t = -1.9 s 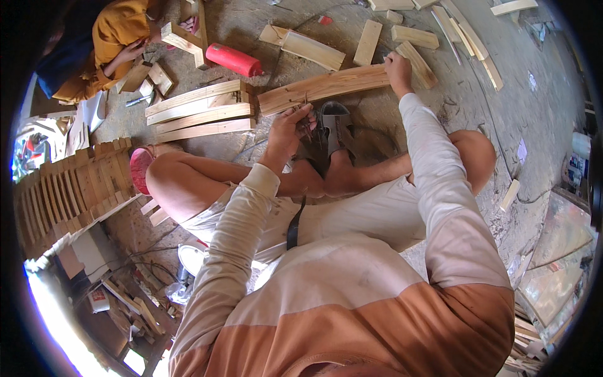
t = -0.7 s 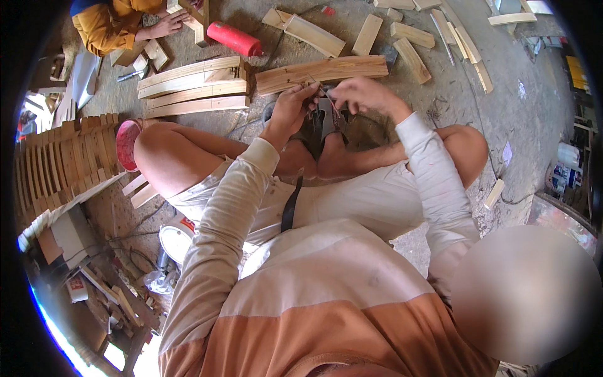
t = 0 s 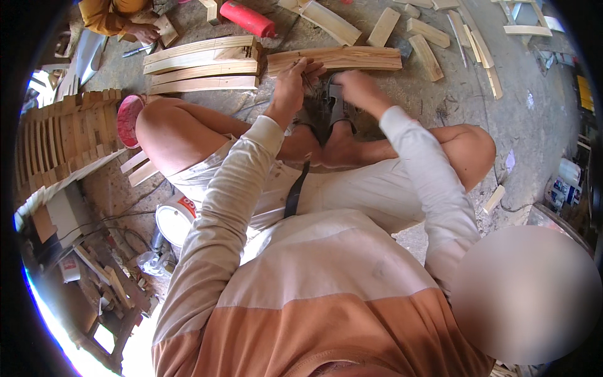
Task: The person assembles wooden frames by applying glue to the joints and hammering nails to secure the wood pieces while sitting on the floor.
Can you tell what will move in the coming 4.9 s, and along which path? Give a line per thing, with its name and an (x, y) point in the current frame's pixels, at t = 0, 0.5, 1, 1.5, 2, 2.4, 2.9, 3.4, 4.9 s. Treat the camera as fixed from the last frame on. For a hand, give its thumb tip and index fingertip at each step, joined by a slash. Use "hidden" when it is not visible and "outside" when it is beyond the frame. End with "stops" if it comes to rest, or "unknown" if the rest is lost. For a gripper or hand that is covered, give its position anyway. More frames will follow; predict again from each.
bunch of nails: (312, 79) (308, 74) (304, 74) (306, 77) (309, 76) (310, 78) (318, 74) (320, 66) (334, 83)
left hand: (304, 59)/(312, 59) (303, 56)/(310, 56) (296, 57)/(307, 57) (299, 59)/(309, 59) (302, 58)/(313, 60) (303, 59)/(314, 59) (313, 55)/(328, 55) (318, 62)/(323, 57) (343, 75)/(344, 79)
right hand: (341, 89)/(339, 84) (315, 104)/(316, 105) (318, 102)/(316, 98) (405, 41)/(404, 41) (402, 44)/(402, 44) (398, 45)/(400, 44) (397, 51)/(398, 49) (319, 69)/(318, 61) (417, 68)/(417, 67)

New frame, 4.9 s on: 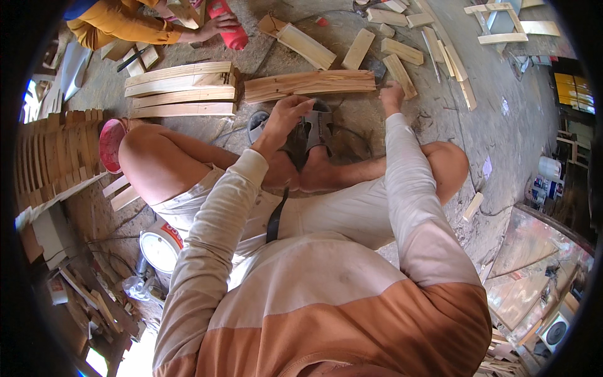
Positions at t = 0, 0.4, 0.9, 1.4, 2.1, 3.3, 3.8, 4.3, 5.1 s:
short wooden block: (306, 46) (306, 46) (306, 46) (306, 46) (306, 46) (306, 46) (306, 46) (312, 20) (482, 106)
left hand: (312, 102)/(313, 104) (310, 102)/(310, 104) (310, 102)/(310, 106) (309, 103)/(309, 105) (308, 103)/(308, 107) (310, 104)/(308, 106) (313, 112)/(310, 114) (313, 125)/(305, 120) (319, 114)/(311, 107)
right hand: (384, 84)/(384, 83) (377, 74)/(376, 74) (371, 78)/(371, 77) (373, 78)/(372, 76) (367, 78)/(368, 75) (364, 87)/(367, 90) (313, 54)/(324, 42) (317, 36)/(327, 19) (476, 102)/(494, 105)

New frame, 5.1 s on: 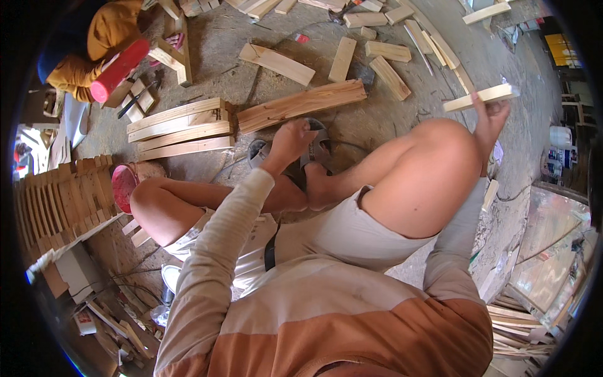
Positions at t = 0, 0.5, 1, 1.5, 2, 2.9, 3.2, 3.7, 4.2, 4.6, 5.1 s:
long curved wooden plank: (303, 108) (306, 108) (301, 95) (301, 100) (315, 77) (305, 59) (306, 64) (303, 71) (293, 78) (299, 74) (297, 79)
short wooden block: (481, 97) (434, 133) (409, 102) (380, 104) (378, 96) (361, 71) (357, 72) (351, 73) (341, 78) (341, 78) (343, 82)
left hand: (315, 135)/(307, 128) (309, 115)/(300, 91) (309, 100)/(307, 76) (328, 90)/(327, 77) (347, 76)/(341, 64) (348, 53)/(336, 47) (342, 65)/(332, 54) (336, 69)/(326, 57) (323, 76)/(311, 66) (328, 78)/(317, 67) (330, 81)/(312, 65)
right hand: (475, 94)/(495, 92) (430, 131)/(449, 128) (402, 102)/(426, 99) (362, 108)/(383, 102) (361, 101)/(385, 93) (341, 82)/(373, 63) (338, 83)/(367, 64) (331, 84)/(359, 65) (322, 83)/(347, 68) stops

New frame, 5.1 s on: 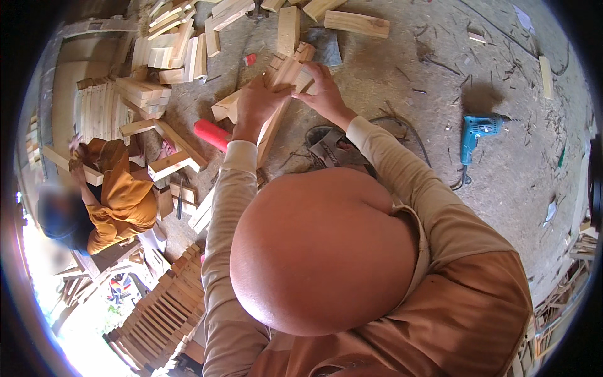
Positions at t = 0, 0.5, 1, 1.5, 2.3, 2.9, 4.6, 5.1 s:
long curved wooden plank: (266, 113) (265, 112) (265, 108) (266, 111) (255, 127) (256, 130) stops
claw hammer: hidden hidden hidden hidden hidden outside hidden (375, 42)
left hand: (293, 90)/(269, 85) (297, 87)/(270, 88) (298, 89)/(273, 86) (297, 90)/(271, 88) (300, 83)/(281, 78) (299, 84)/(284, 77) (302, 86)/(284, 79) (300, 89)/(286, 83)
right hand: (295, 95)/(302, 62) (297, 93)/(304, 61) (299, 93)/(308, 61) (325, 89)/(332, 62) (420, 169)/(423, 161) (357, 43)/(377, 43) unknown

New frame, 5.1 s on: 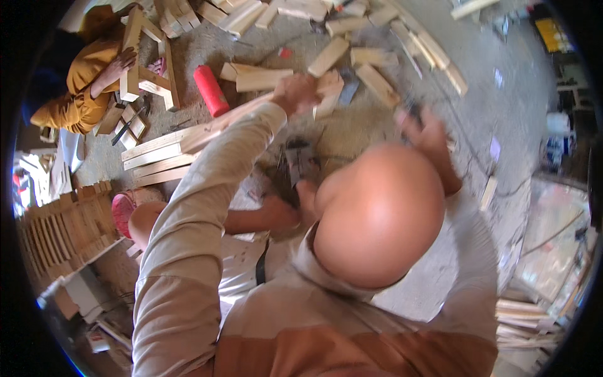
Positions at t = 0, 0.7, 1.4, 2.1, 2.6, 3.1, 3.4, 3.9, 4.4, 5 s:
long curved wooden plank: (254, 107) (257, 109) (261, 109) (293, 120) (280, 129) (278, 135) (277, 135) (277, 135) (285, 129) (249, 116)
short wooden block: (326, 104) (329, 106) (328, 106) (348, 130) (346, 139) (345, 140) (345, 140) (347, 138) (347, 134) (339, 123)
claw hammer: (407, 106) (367, 104) (387, 93) (406, 148) (372, 153) (355, 147) (352, 148) (349, 151) (401, 161) (453, 103)
left hand: (318, 101)/(308, 89) (324, 101)/(316, 85) (319, 99)/(311, 85) (327, 116)/(318, 112) (330, 122)/(306, 106) (327, 122)/(299, 110) (325, 122)/(296, 109) (327, 121)/(298, 106) (315, 130)/(305, 113) (302, 115)/(303, 97)
right hand: (402, 117)/(408, 111) (389, 125)/(394, 113) (386, 123)/(390, 123) (390, 174)/(393, 184) (369, 172)/(374, 175) (356, 166)/(363, 168) (354, 167)/(359, 167) (356, 171)/(361, 172) (384, 179)/(387, 181) (433, 137)/(437, 139)

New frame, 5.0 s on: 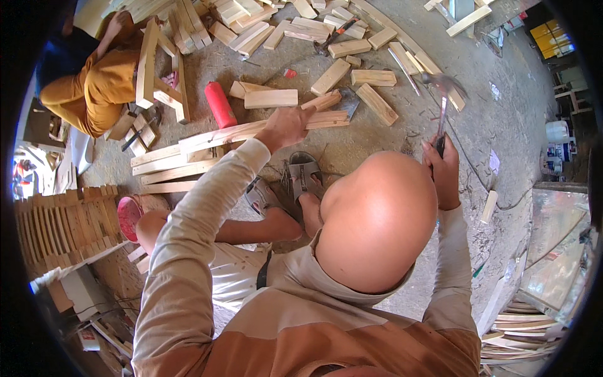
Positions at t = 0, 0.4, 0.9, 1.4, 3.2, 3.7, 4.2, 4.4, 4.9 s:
long curved wooden plank: (256, 130) (258, 120) (263, 107) (261, 96) (256, 126) (256, 128) (258, 124) (251, 128) (246, 121)
short wooden block: (340, 141) (334, 131) (325, 119) (323, 111) (320, 119) (322, 121) (321, 120) (317, 121) (309, 118)
claw hammer: (443, 113) (389, 95) (373, 93) (368, 83) (378, 102) (356, 122) (519, 96) (372, 115) (365, 162)
left hand: (305, 131)/(307, 114) (309, 118)/(312, 104) (319, 111)/(317, 99) (336, 102)/(313, 88) (311, 120)/(296, 105) (314, 122)/(300, 106) (310, 121)/(294, 107) (311, 122)/(295, 107) (297, 122)/(274, 103)
right hand: (425, 146)/(429, 148) (392, 121)/(391, 120) (387, 108)/(394, 108) (384, 94)/(388, 86) (385, 113)/(394, 111) (371, 137)/(383, 134) (445, 75)/(431, 78) (376, 139)/(378, 145) (375, 175)/(373, 182)

